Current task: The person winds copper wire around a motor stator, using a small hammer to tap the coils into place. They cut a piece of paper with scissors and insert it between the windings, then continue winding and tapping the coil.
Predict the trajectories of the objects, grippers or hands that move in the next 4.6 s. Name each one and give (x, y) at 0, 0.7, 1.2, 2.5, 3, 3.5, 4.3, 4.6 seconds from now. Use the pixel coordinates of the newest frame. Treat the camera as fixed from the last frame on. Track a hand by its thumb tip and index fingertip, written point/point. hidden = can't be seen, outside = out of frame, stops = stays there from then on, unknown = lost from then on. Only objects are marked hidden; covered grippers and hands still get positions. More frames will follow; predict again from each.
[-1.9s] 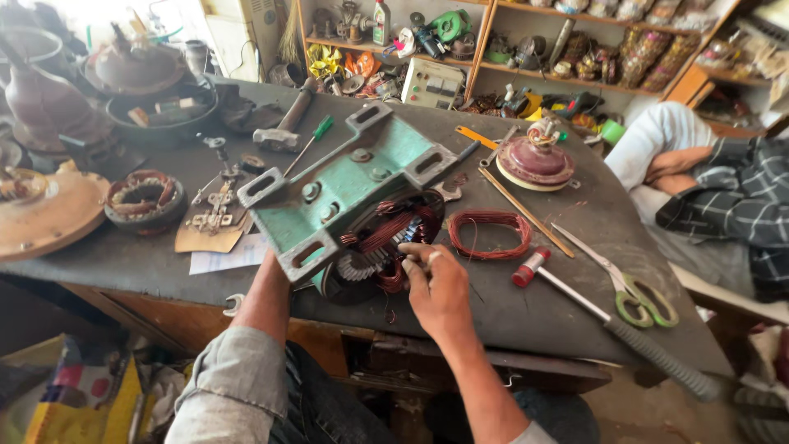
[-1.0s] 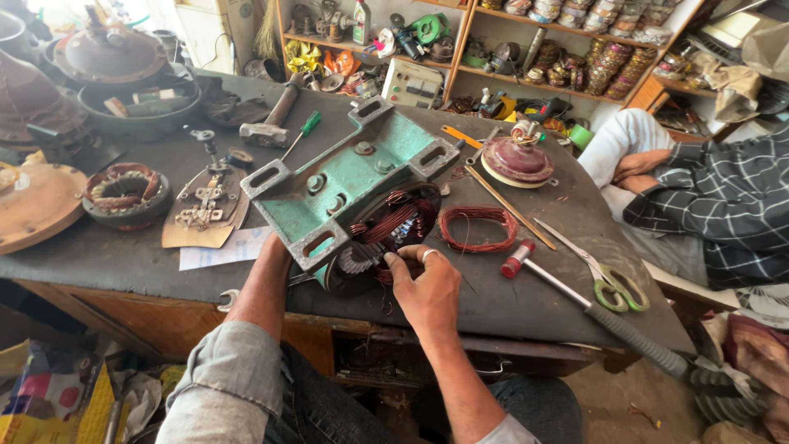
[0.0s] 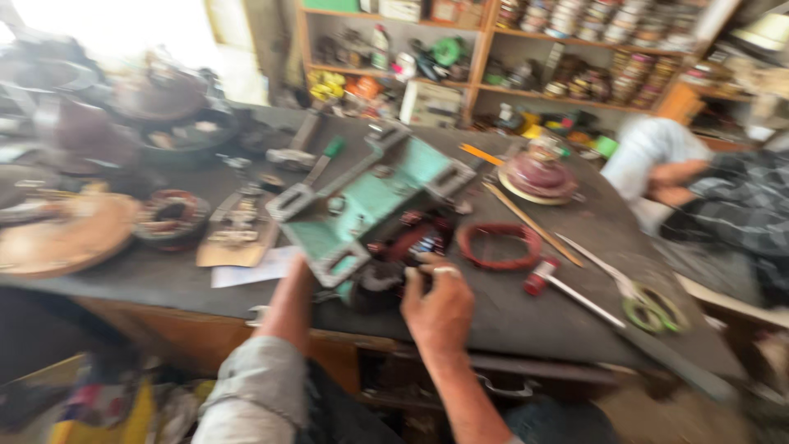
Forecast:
green motor stator with copper windings: (374, 212) (388, 203) (367, 205) (368, 205) (372, 212) (371, 224) (387, 204) (389, 202)
white and blue paper strip: (254, 268) (254, 268) (254, 268) (254, 268) (254, 268) (254, 268) (268, 253) (265, 249)
left hand: (343, 213)/(349, 212) (352, 217)/(357, 216) (343, 205)/(347, 204) (347, 198)/(350, 199) (341, 201)/(344, 202) (337, 217)/(341, 217) (246, 290)/(256, 269) (254, 290)/(256, 264)
right hand: (412, 270)/(421, 261) (427, 268)/(424, 262) (420, 267)/(420, 259) (409, 301)/(393, 277) (412, 296)/(409, 281) (414, 284)/(404, 276) (417, 293)/(403, 276) (406, 293)/(402, 277)

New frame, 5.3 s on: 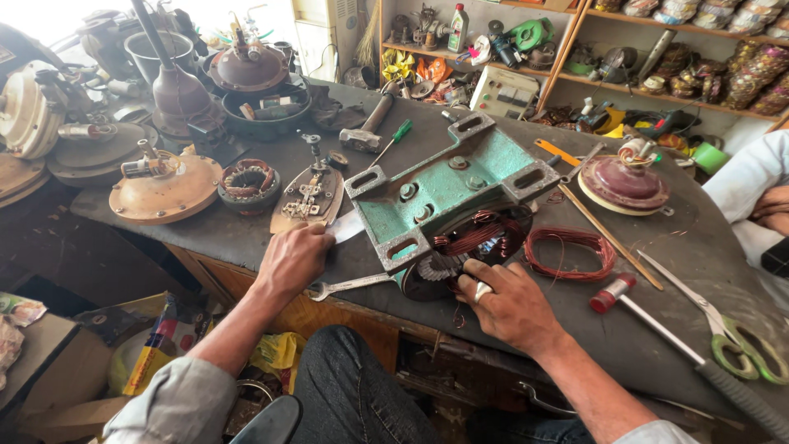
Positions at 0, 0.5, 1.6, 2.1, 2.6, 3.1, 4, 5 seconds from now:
green motor stator with copper windings: (450, 203) (448, 205) (426, 214) (431, 211) (437, 210) (442, 212) (432, 208) (438, 213)
steel open-ended wrench: (361, 282) (368, 282) (325, 249) stops
white and blue paper strip: (345, 227) (326, 234) stops
left hand: (323, 243)/(328, 246) (329, 303)/(350, 268) (373, 239)/(377, 234) (370, 195)/(378, 185) (386, 187)/(400, 185) (402, 217)/(410, 205) (405, 208)/(420, 197) (412, 201)/(421, 191)
right hand: (461, 301)/(461, 281) (461, 300)/(461, 282) (460, 303)/(462, 284) (487, 290)/(494, 259) (475, 296)/(479, 275) (436, 302)/(442, 286) (444, 294)/(437, 284) (457, 301)/(452, 280)

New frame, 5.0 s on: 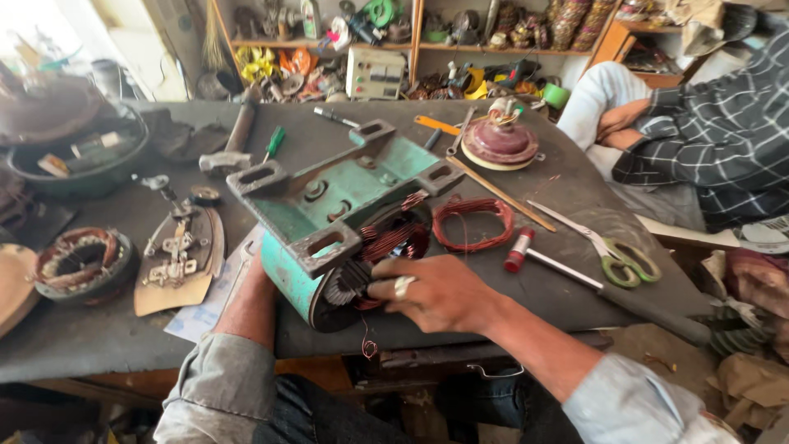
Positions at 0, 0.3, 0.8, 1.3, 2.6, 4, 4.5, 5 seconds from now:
green motor stator with copper windings: (345, 220) (362, 222) (366, 217) (356, 220) (347, 217) (386, 212) (387, 212) (358, 216)
left hand: (314, 212)/(321, 197) (321, 217)/(329, 204) (324, 207)/(333, 197) (325, 212)/(331, 198) (334, 212)/(340, 191) (346, 217)/(357, 198) (346, 217)/(361, 203) (324, 211)/(337, 198)
right hand: (391, 312)/(380, 293) (412, 306)/(411, 290) (412, 299)/(418, 275) (399, 281)/(400, 257) (382, 282)/(395, 264) (404, 297)/(409, 246) (422, 293)/(428, 261) (401, 292)/(392, 258)

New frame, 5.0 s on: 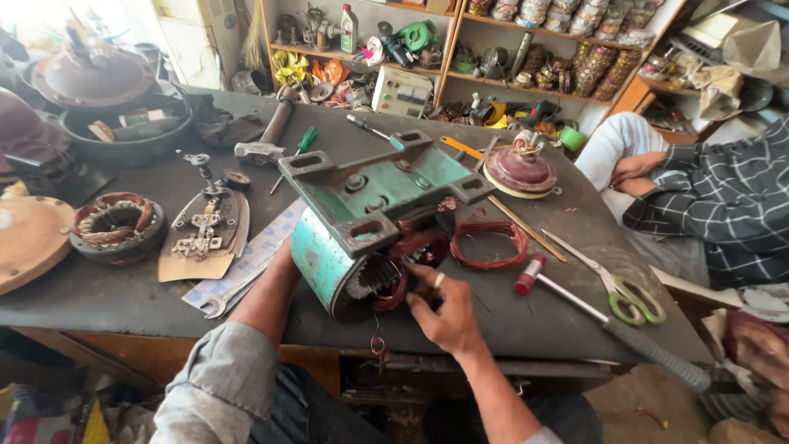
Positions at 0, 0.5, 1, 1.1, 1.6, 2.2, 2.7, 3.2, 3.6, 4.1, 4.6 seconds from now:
green motor stator with copper windings: (376, 220) (375, 209) (377, 217) (377, 218) (380, 215) (389, 207) (390, 207) (397, 202) stops
left hand: (343, 212)/(357, 201) (333, 207)/(348, 195) (332, 199)/(349, 187) (334, 197)/(350, 186) (340, 195)/(354, 184) (362, 205)/(374, 191) (355, 197)/(370, 189) (365, 203)/(380, 196) (368, 204)/(383, 193) stops
right hand: (410, 297)/(406, 263) (404, 292)/(404, 277) (402, 297)/(402, 286) (402, 298)/(402, 287) (407, 301)/(404, 290) (404, 295)/(411, 286) (400, 296)/(401, 289) (418, 289)/(414, 252) (416, 297)/(412, 247) (406, 303)/(405, 252) (409, 299)/(406, 268)

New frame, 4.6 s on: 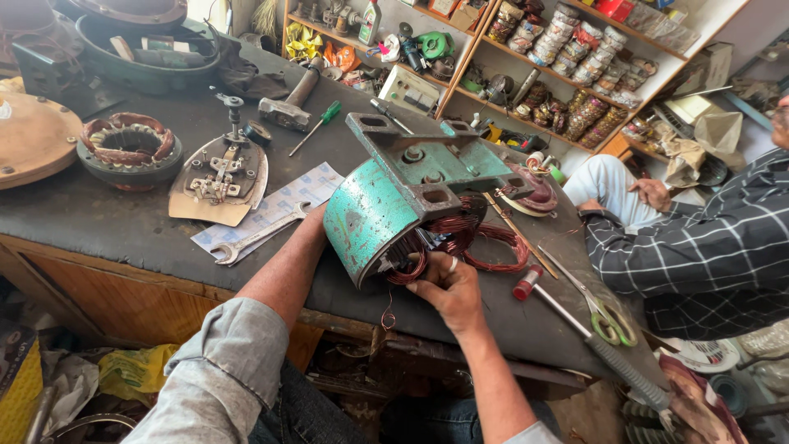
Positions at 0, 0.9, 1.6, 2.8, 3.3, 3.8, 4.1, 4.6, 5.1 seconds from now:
right hand: (410, 285)/(413, 254) (411, 282)/(422, 271) (402, 285)/(426, 252) (407, 290)/(413, 254) (407, 278)/(418, 262) (398, 283)/(414, 269) (396, 283)/(413, 273) (396, 283)/(418, 262) (396, 286)/(421, 245)

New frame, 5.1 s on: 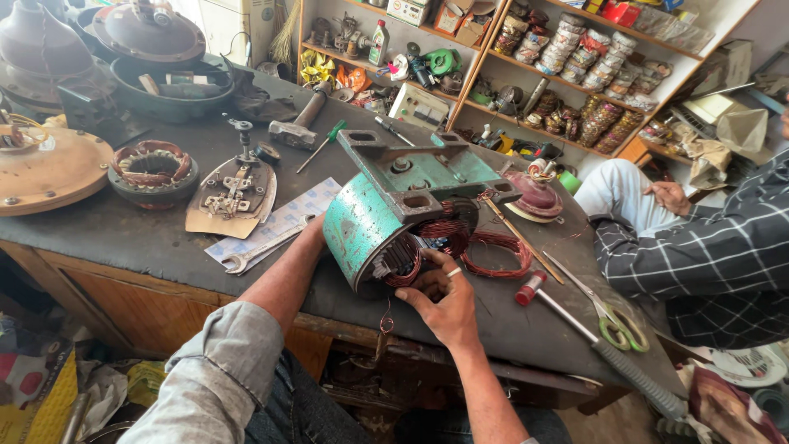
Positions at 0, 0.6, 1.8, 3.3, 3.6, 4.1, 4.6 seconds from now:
right hand: (398, 292)/(421, 252) (396, 294)/(418, 248) (390, 292)/(412, 247) (402, 290)/(412, 273) stops

